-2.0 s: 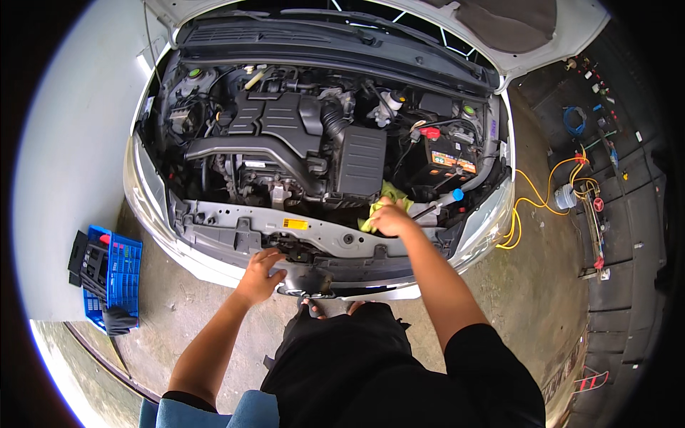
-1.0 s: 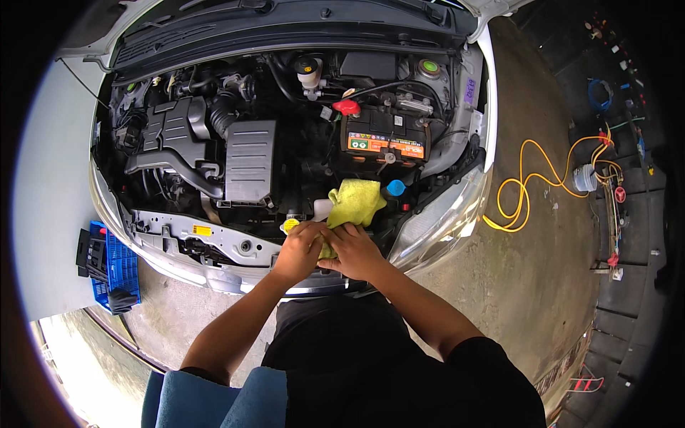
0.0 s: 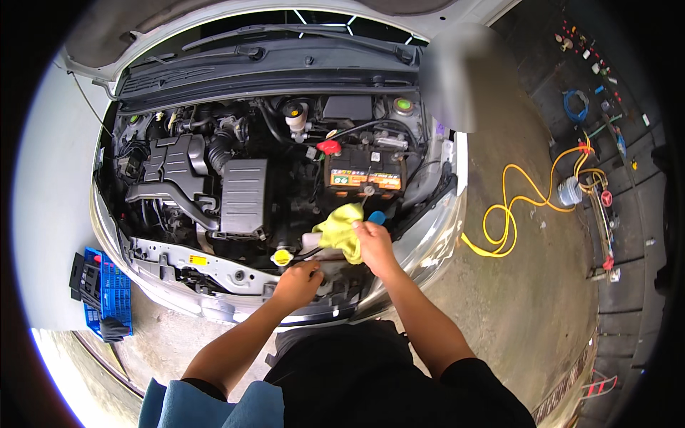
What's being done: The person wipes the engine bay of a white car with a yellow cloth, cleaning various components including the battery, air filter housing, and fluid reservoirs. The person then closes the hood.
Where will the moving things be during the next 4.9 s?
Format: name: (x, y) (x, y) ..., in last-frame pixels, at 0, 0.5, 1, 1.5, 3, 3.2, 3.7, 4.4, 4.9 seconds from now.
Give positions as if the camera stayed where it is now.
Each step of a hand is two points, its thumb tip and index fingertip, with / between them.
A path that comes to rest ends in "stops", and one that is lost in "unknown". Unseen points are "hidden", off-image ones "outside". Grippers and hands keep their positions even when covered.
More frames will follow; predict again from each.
yellow cloth: (341, 230) (353, 218) (347, 244) (350, 234) (335, 259) (334, 251) (340, 254) (327, 258) (340, 254)
left hand: (322, 275)/(319, 266) (361, 269)/(352, 254) (329, 426)/(360, 368) outside (315, 336)/(312, 325) (306, 335)/(302, 326) (294, 335)/(291, 325) (308, 323)/(304, 314) (313, 324)/(310, 316)
right hand: (353, 224)/(358, 237) (363, 228)/(362, 213) (351, 263)/(351, 258) (359, 262)/(358, 249) (336, 279)/(342, 275) (337, 259)/(344, 259) (344, 268)/(339, 257) (314, 279)/(308, 267) (321, 283)/(322, 268)

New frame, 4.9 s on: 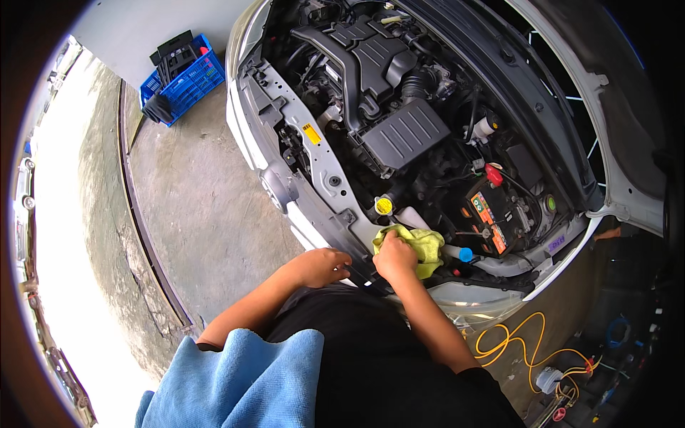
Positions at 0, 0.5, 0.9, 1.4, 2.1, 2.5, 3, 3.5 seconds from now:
yellow cloth: (415, 247) (413, 250) (412, 251) (346, 213) (334, 111) (343, 117) (334, 120) (340, 98)
left hand: (348, 275)/(349, 265) (332, 261)/(335, 252) (316, 250)/(322, 239) (317, 220)/(336, 226) (354, 111)/(360, 116) (350, 102)/(359, 107) (346, 124)/(355, 130) (314, 94)/(337, 98)
right hand: (379, 251)/(392, 242) (384, 255)/(390, 253) (392, 258)/(392, 249) (340, 218)/(344, 206) (297, 155)/(305, 150) (307, 146)/(312, 145) (360, 133)/(351, 129) (360, 106)/(369, 90)

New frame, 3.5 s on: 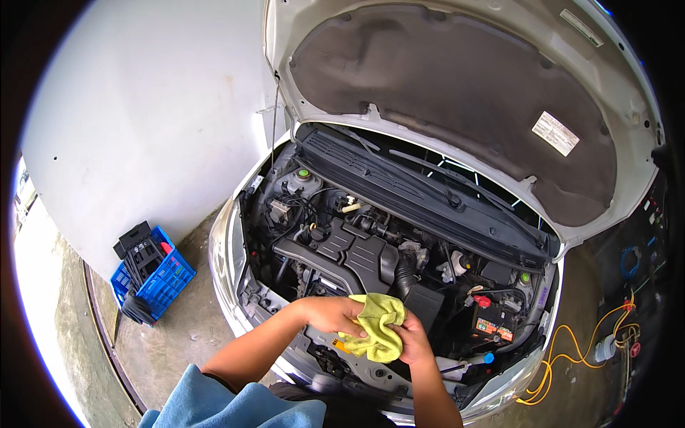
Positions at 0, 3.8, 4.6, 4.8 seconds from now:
yellow cloth: (375, 325) hidden (455, 91) (451, 132)
white car hood: (466, 102) hidden (392, 102) (375, 103)
thin metal hood prop rod: (275, 124) (314, 187) (321, 190) (321, 190)
left hand: (364, 337)/(375, 328) (357, 210)/(352, 209) (282, 113)/(309, 113) (191, 88)/(238, 82)

